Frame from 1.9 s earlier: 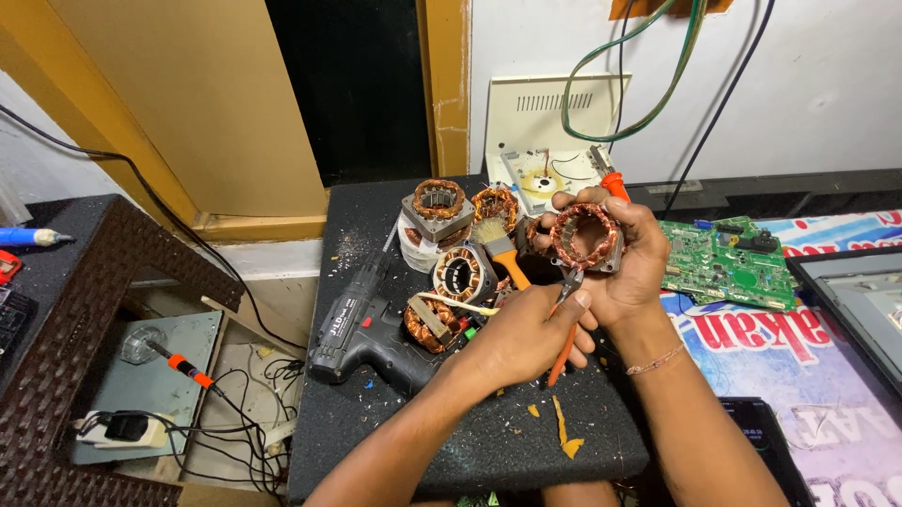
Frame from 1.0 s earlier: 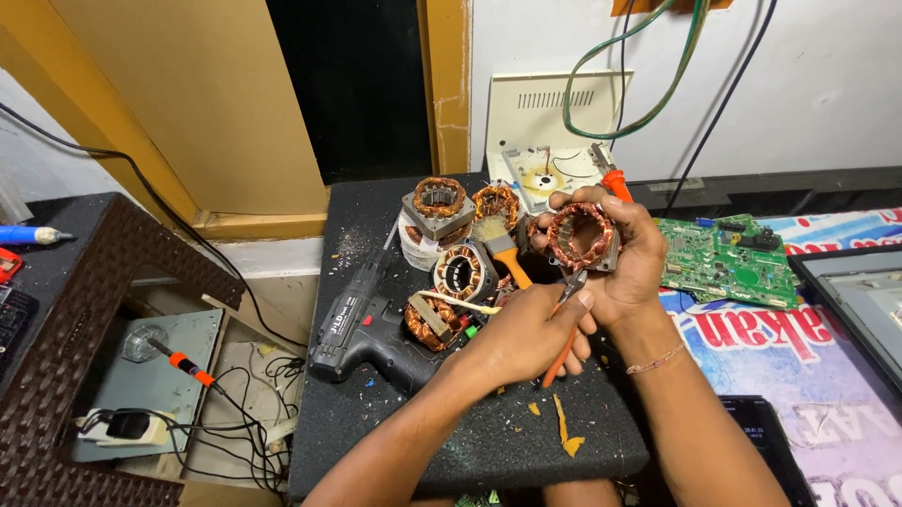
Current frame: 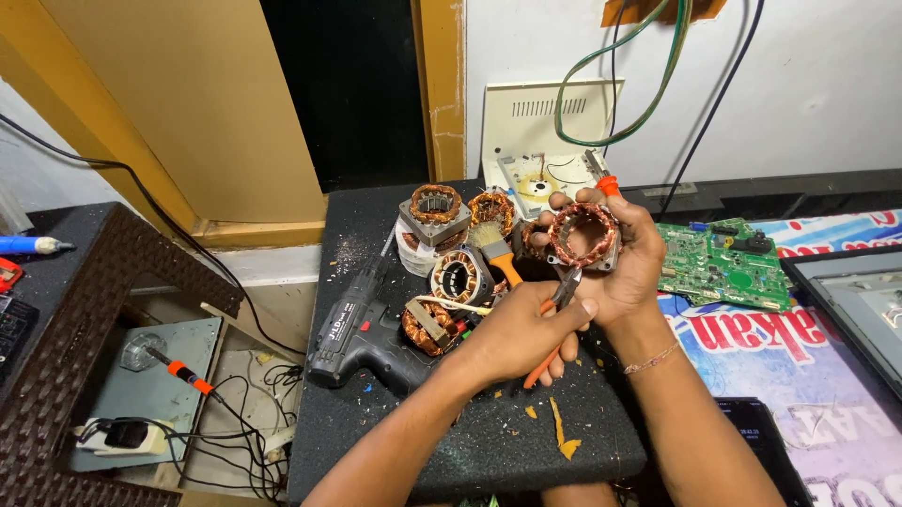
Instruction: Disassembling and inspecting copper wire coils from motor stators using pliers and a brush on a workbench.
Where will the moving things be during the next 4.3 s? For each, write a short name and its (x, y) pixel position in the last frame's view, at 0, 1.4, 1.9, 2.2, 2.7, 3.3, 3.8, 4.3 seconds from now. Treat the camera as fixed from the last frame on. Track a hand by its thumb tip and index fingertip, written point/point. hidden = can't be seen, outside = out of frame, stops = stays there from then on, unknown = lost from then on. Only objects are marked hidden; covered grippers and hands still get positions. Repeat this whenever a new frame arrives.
motor stator with reddish copper coils: (585, 237) (575, 223) (572, 225) (571, 228) (565, 234) (576, 235) (589, 237) (579, 235)
orange-handled cutting pliers: (552, 318) (548, 297) (552, 301) (545, 302) (539, 311) (548, 302) (554, 301) (555, 307)
left hand: (591, 306)/(588, 327) (563, 306)/(584, 293) (562, 303)/(584, 292) (555, 303)/(574, 293) (566, 300)/(571, 305) (584, 295)/(566, 323) (596, 296)/(569, 323) (573, 286)/(590, 316)
right hand: (610, 200)/(579, 195) (608, 187)/(545, 193) (601, 196)/(550, 193) (589, 206)/(554, 197) (575, 216)/(542, 206) (593, 215)/(557, 200) (609, 219)/(573, 200) (598, 215)/(566, 197)

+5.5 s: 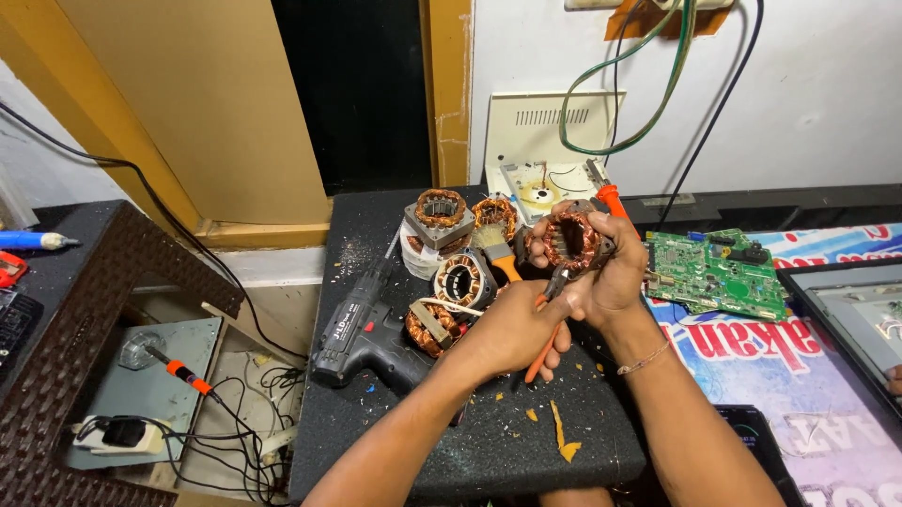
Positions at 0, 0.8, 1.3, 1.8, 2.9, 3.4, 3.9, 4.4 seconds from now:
orange-handled cutting pliers: (547, 313) (540, 297) (547, 294) (546, 297) (549, 312) (545, 310) (547, 309) (546, 298)
left hand: (577, 293)/(577, 318) (553, 295)/(562, 292) (556, 294)/(569, 288) (549, 289)/(568, 294) (557, 299)/(568, 318) (571, 308)/(573, 313) (572, 291)/(578, 313) (566, 287)/(575, 313)
right hand: (593, 218)/(556, 209) (609, 192)/(556, 203) (613, 191)/(556, 214) (598, 198)/(551, 219) (589, 216)/(550, 215) stops

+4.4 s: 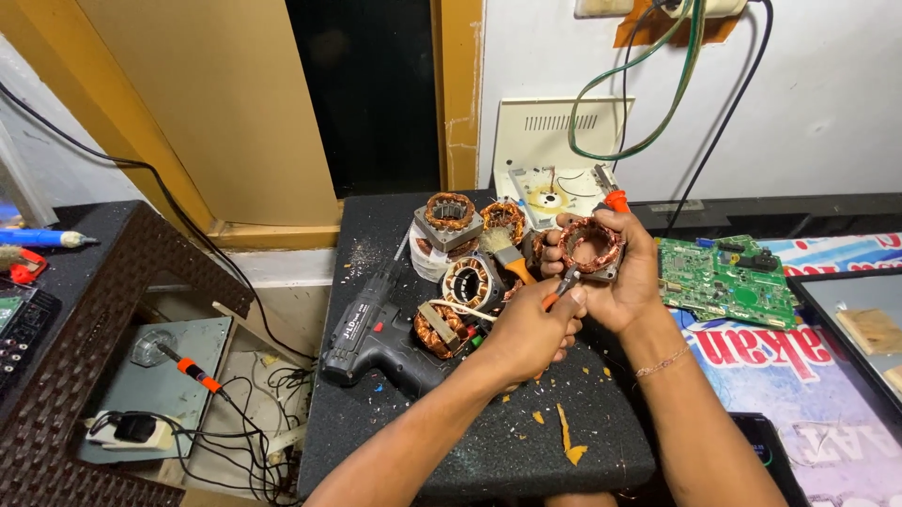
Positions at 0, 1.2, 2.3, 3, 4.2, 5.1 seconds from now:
orange-handled cutting pliers: (555, 300) (562, 319) (564, 319) (568, 316) (556, 305) (561, 296)
left hand: (575, 289)/(583, 315) (573, 303)/(588, 310) (572, 269)/(590, 313) (563, 271)/(590, 310) (587, 278)/(582, 314) (596, 280)/(589, 308)
right hand: (597, 216)/(555, 216) (583, 217)/(546, 231) (592, 209)/(554, 218) (592, 209)/(558, 219) (600, 209)/(565, 216) (612, 205)/(571, 209)

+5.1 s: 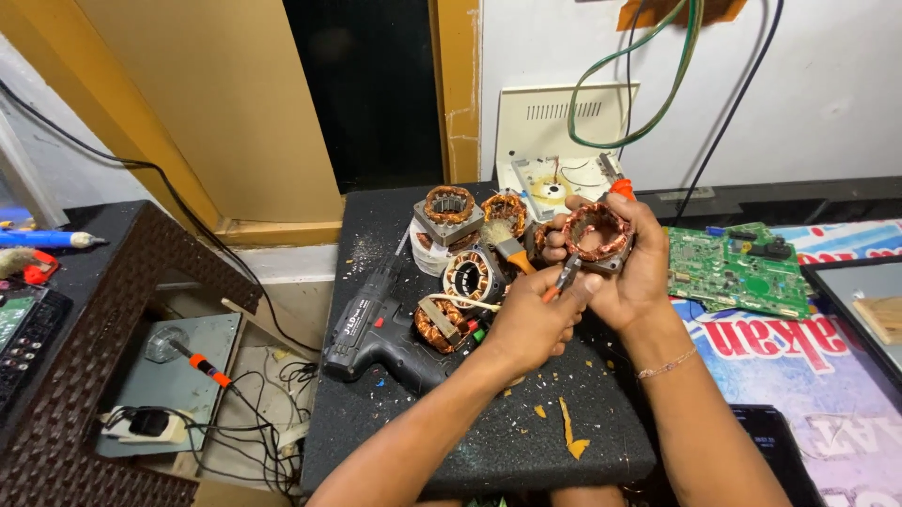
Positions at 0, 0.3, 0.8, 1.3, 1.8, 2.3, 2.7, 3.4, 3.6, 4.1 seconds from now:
motor stator with reddish copper coils: (598, 235) (589, 238) (590, 239) (590, 242) (579, 246) (584, 245) (591, 246) (587, 247) (576, 235) (563, 227)
orange-handled cutting pliers: (558, 290) (555, 299) (556, 303) (559, 310) (557, 313) (559, 314) (562, 306) (561, 307) (550, 296) (559, 298)
left hand: (594, 272)/(587, 301) (583, 280)/(590, 300) (581, 294)/(597, 294) (580, 290)/(592, 311) (574, 290)/(580, 309) (602, 300)/(596, 325) (617, 309)/(579, 334) (614, 306)/(573, 336) (585, 283)/(578, 313) (573, 291)/(597, 293)
right hand: (610, 196)/(568, 200) (599, 201)/(559, 204) (599, 202)/(560, 206) (601, 205)/(557, 207) (586, 211)/(548, 213) (594, 211)/(549, 211) (606, 210)/(559, 208) (602, 209)/(561, 208) (605, 195)/(553, 196) (573, 219)/(549, 193)

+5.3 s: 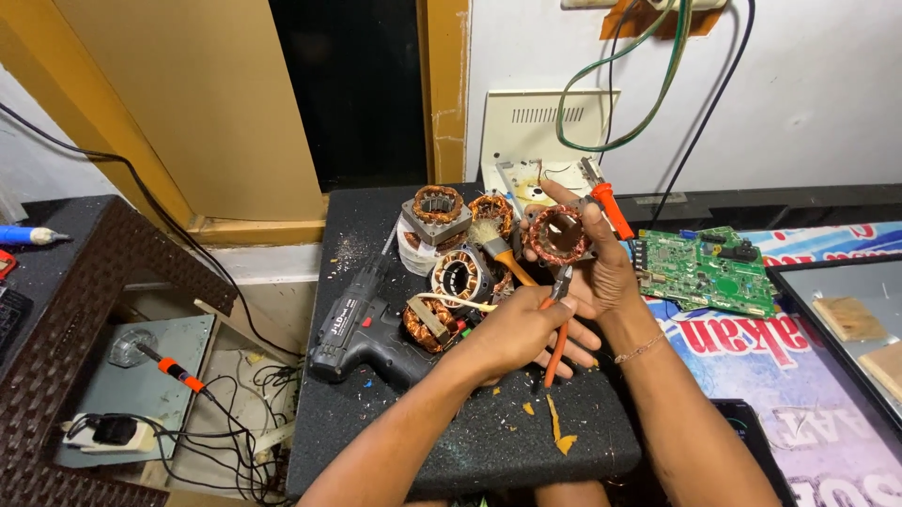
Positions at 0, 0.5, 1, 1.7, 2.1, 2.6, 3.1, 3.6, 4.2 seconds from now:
motor stator with reddish copper coils: (557, 235) (562, 241) (561, 249) (567, 241) (560, 237) (571, 249) (570, 257) (565, 242) (560, 233)
orange-handled cutting pliers: (555, 314) (556, 321) (559, 325) (556, 304) (554, 301) (567, 323) (565, 331) (554, 305) (552, 298)
left hand: (572, 302)/(594, 314) (569, 303)/(585, 321) (573, 302)/(590, 335) (570, 293)/(574, 339) (568, 293)/(575, 328) (583, 304)/(597, 323) (582, 312)/(598, 338) (570, 289)/(581, 326) (571, 287)/(581, 315)
right hand: (587, 207)/(542, 185) (579, 234)/(548, 194) (575, 247)/(551, 218) (583, 222)/(570, 199) (596, 204)/(546, 192) (588, 204)/(543, 210) (601, 219)/(541, 224) (603, 194)/(535, 199) (612, 200)/(551, 180)

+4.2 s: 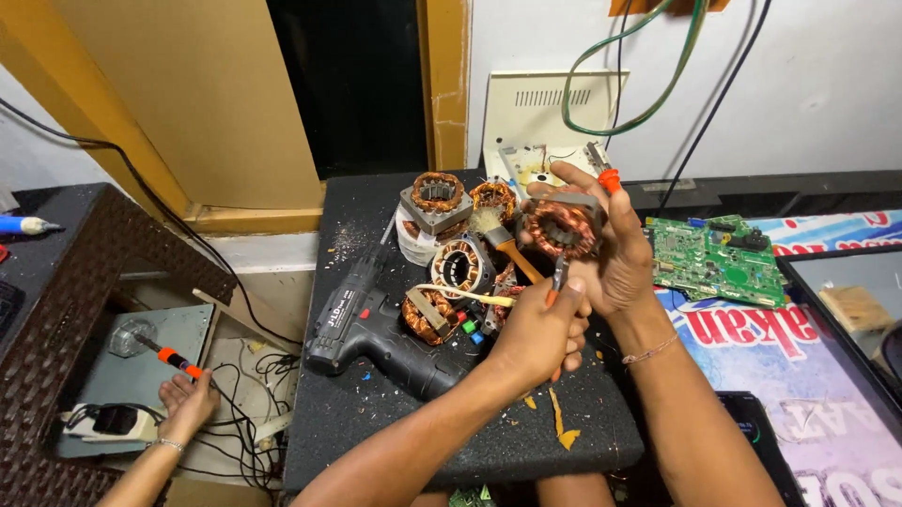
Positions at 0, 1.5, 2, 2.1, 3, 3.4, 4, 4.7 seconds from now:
motor stator with reddish copper coils: (562, 225) (557, 211) (553, 216) (552, 218) (553, 231) (554, 231) (557, 210) (557, 206)
orange-handled cutting pliers: (554, 293) (558, 301) (552, 296) (553, 298) (553, 299) (558, 299) (544, 286) (533, 275)
left hand: (573, 281)/(584, 310) (576, 286)/(598, 303) (568, 280)/(593, 296) (569, 280)/(594, 297) (579, 281)/(586, 321) (584, 284)/(594, 314) (556, 264)/(585, 283) (538, 250)/(569, 269)
right hand: (618, 191)/(553, 169) (595, 184)/(536, 178) (586, 190)/(539, 182) (584, 189)/(534, 179) (577, 205)/(537, 191) (587, 206)/(539, 188) (595, 199)/(541, 170) (593, 198)/(540, 171)

